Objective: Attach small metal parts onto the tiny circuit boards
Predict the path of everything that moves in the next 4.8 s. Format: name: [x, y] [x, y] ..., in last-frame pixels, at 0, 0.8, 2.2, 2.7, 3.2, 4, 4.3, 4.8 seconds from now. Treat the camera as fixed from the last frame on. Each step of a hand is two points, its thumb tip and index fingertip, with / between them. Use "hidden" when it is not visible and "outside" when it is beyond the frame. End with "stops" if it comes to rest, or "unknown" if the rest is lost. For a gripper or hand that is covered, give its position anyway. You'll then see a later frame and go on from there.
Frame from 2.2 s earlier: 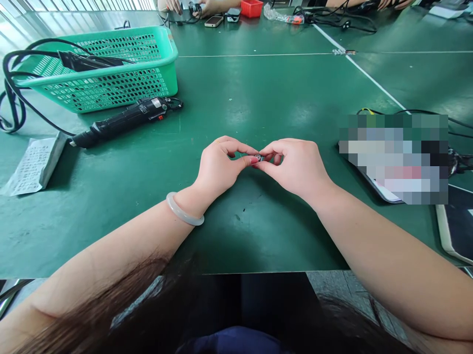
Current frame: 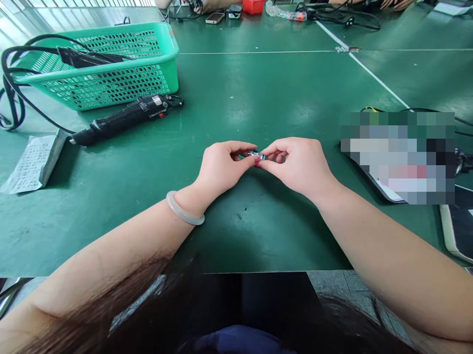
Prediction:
tiny gray circuit board module: [258, 155] [254, 153] [242, 159] [128, 179] [110, 199] [110, 195] [188, 175] [226, 143]
left hand: [259, 158]/[257, 149] [252, 156]/[254, 152] [248, 159]/[258, 153] [135, 182]/[145, 173] [107, 197]/[112, 188] [119, 195]/[122, 187] [198, 176]/[199, 171] [235, 141]/[238, 139]
right hand: [257, 161]/[259, 162] [257, 155]/[258, 155] [246, 167]/[250, 168] [242, 171]/[240, 168] [244, 168]/[240, 170] [246, 168]/[242, 172] [247, 167]/[243, 173] [251, 169]/[245, 164]

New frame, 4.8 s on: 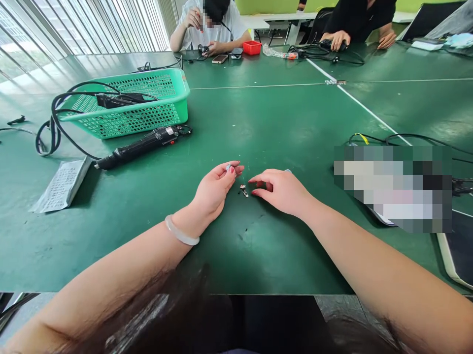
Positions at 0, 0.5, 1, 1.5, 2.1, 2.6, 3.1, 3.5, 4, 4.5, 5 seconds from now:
tiny gray circuit board module: [230, 169] [237, 175] [243, 178] [251, 182] stops
left hand: [237, 168]/[240, 166] [240, 172]/[244, 167] [244, 176]/[250, 169] [258, 190]/[260, 170] [258, 190]/[261, 171] [254, 193]/[264, 173] [253, 192]/[263, 172] [253, 193]/[262, 173] [255, 187]/[258, 171] [255, 189]/[258, 170] [256, 187]/[259, 176]
right hand: [253, 191]/[247, 186] [251, 195]/[247, 196] [258, 180]/[252, 182] [260, 180]/[253, 181] [259, 178]/[256, 183] [261, 177]/[259, 187] [261, 179]/[260, 189] [259, 180]/[260, 191] [258, 182]/[255, 186] [259, 181]/[256, 185] [256, 184]/[254, 187]

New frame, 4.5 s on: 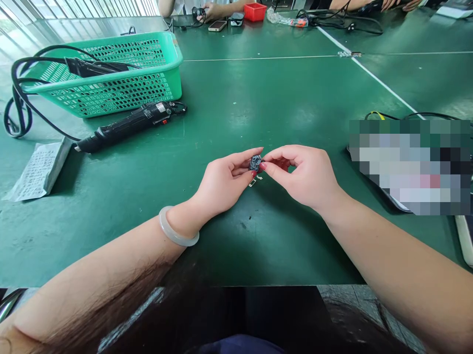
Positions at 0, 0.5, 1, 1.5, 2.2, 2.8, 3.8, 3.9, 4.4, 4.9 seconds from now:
tiny gray circuit board module: [255, 162] [254, 164] [254, 165] [256, 164] [255, 166] [238, 158] [255, 165] [248, 158] [240, 155] [241, 157]
small metal contact piece: [259, 178] [259, 178] [259, 178] [259, 178] [256, 177] [253, 177] [269, 162] hidden hidden hidden
left hand: [260, 172]/[263, 151] [261, 170]/[264, 157] [259, 174]/[263, 160] [258, 173]/[264, 157] [261, 175]/[266, 161] [237, 158]/[241, 152] [259, 166]/[257, 157] [248, 159]/[249, 152] [239, 156]/[240, 149] [240, 158]/[242, 150]
right hand: [264, 163]/[260, 168] [261, 167]/[258, 170] [260, 169]/[258, 171] [262, 167]/[260, 170] [260, 168]/[259, 173] [258, 176]/[257, 180] [260, 152]/[266, 166] [259, 161]/[261, 168] [255, 172]/[252, 178] [259, 170]/[252, 176]

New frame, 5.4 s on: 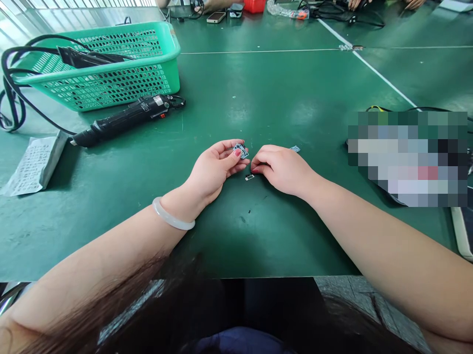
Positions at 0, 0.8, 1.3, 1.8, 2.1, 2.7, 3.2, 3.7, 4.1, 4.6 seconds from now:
tiny gray circuit board module: [242, 150] [252, 165] [239, 149] [242, 151] [243, 151] [246, 156] [252, 160] [253, 161] [252, 160] [253, 157]
left hand: [240, 152]/[243, 144] [256, 155]/[258, 164] [233, 143]/[239, 144] [237, 144]/[238, 147] [237, 145]/[240, 147] [243, 146]/[242, 152] [259, 148]/[245, 158] [263, 151]/[246, 161] [254, 153]/[243, 158] [252, 155]/[245, 154]
right hand: [255, 166]/[254, 174] [258, 158]/[255, 171] [251, 172]/[249, 172] [251, 173]/[249, 181] [260, 168]/[251, 178] [265, 157]/[256, 162] [255, 155]/[252, 163] [255, 155]/[253, 165] [256, 158]/[251, 162] [260, 160]/[254, 161]

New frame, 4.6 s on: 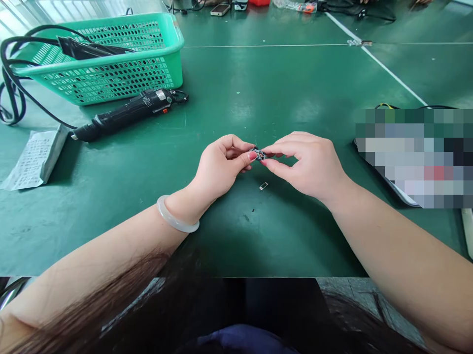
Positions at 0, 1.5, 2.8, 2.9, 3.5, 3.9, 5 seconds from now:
tiny gray circuit board module: [258, 154] [263, 150] [259, 163] stops
rectangular metal frame clip: [263, 186] [264, 182] [255, 162] [255, 163] [254, 165] [255, 165] [256, 160]
left hand: [258, 152]/[250, 151] [258, 176]/[258, 179] [247, 158]/[246, 163] [247, 158]/[246, 164] [248, 160]/[247, 165] [248, 161]/[248, 166] [250, 160]/[246, 161]
right hand: [266, 157]/[259, 158] [269, 156]/[265, 156] [261, 166]/[262, 165] stops

